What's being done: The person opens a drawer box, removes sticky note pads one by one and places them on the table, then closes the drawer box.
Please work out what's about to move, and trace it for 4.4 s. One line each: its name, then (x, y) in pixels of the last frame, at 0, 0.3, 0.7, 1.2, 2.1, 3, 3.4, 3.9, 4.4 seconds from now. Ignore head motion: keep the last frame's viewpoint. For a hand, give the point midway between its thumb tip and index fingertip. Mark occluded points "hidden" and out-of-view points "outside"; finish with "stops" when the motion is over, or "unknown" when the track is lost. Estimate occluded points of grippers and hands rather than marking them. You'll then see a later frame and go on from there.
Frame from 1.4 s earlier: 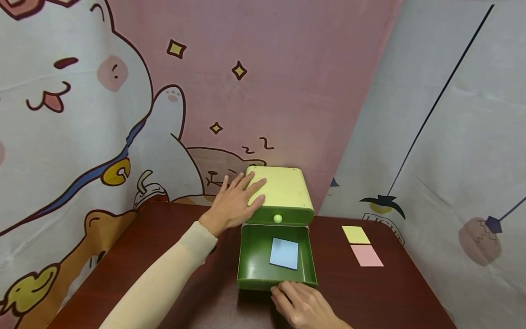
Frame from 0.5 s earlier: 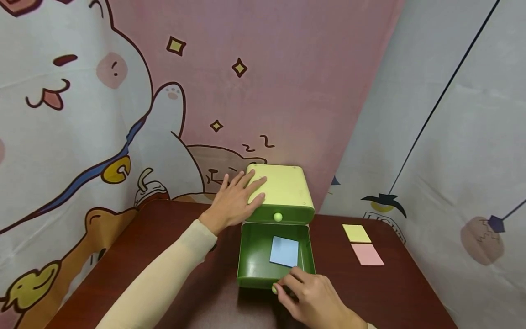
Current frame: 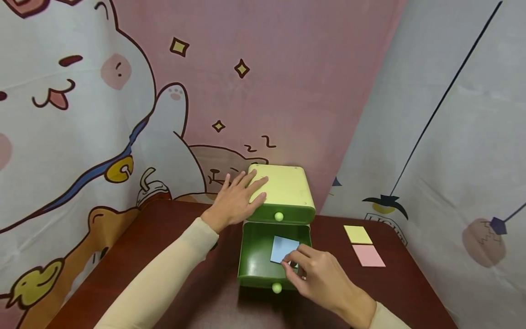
right hand: (291, 268) (294, 254) (290, 252) (287, 251) (282, 254) (282, 256) stops

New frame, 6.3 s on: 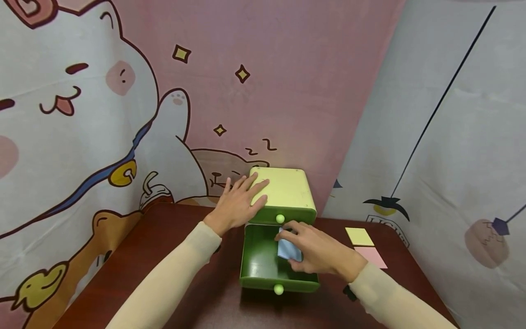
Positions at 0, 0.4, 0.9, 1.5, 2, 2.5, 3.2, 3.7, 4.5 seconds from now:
blue sticky note pad: (289, 249) (293, 248) (296, 247) (304, 246) (309, 246) (315, 245) (322, 245) (326, 241) (332, 235)
right hand: (288, 252) (290, 251) (294, 250) (301, 249) (306, 248) (312, 248) (319, 246) (324, 242) (332, 235)

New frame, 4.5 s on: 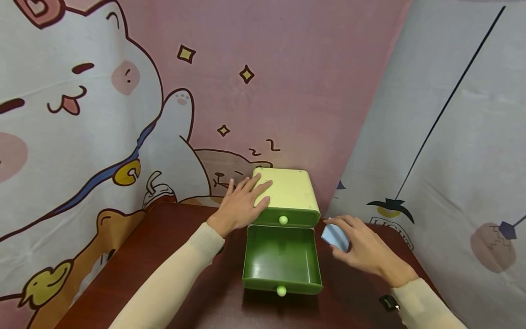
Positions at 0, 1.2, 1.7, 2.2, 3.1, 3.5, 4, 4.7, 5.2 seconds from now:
blue sticky note pad: (335, 237) (340, 226) (340, 224) (338, 222) (333, 227) (332, 230) (331, 232) (330, 233) (336, 236)
right hand: (335, 236) (344, 227) (346, 226) (345, 226) (341, 232) (341, 234) (340, 238) (340, 241) (342, 234)

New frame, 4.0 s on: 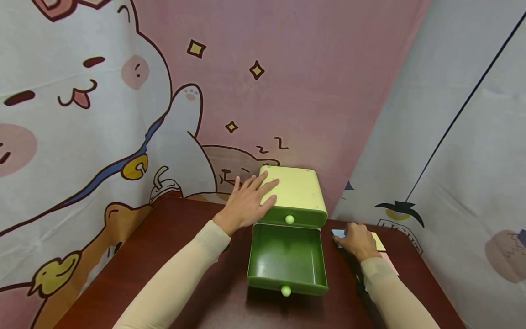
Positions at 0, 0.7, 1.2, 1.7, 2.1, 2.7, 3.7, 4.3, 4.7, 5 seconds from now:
right hand: (347, 239) (346, 242) (348, 235) (349, 231) (349, 230) (341, 234) (323, 252) (310, 270) (299, 280) (297, 288)

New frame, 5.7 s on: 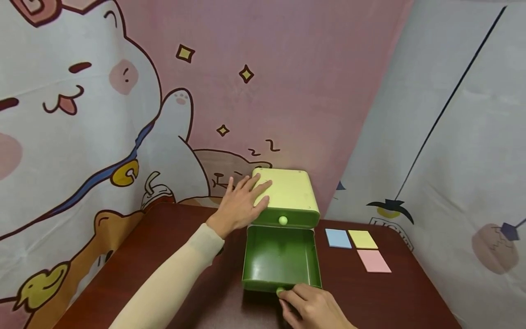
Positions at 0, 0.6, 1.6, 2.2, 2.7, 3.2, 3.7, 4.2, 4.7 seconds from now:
green drawer with round knob: (281, 262) (282, 262) (281, 262) (282, 260) (283, 257) (283, 254) (282, 251) (282, 248) (282, 244)
right hand: (287, 301) (284, 299) (282, 297) (283, 292) (283, 283) (286, 278) (286, 271) (288, 264) (287, 259)

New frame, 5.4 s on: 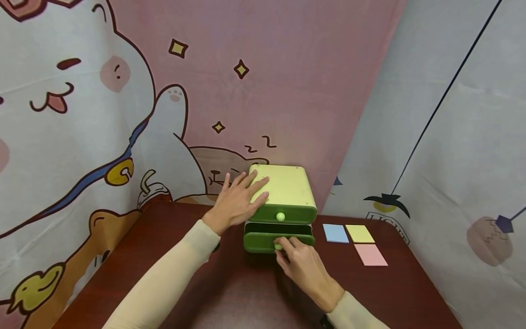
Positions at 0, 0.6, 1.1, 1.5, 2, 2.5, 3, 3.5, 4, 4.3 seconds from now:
right hand: (283, 250) (282, 246) (282, 242) (282, 240) (282, 239) (281, 239) (281, 240) (282, 243) (281, 249) (280, 251)

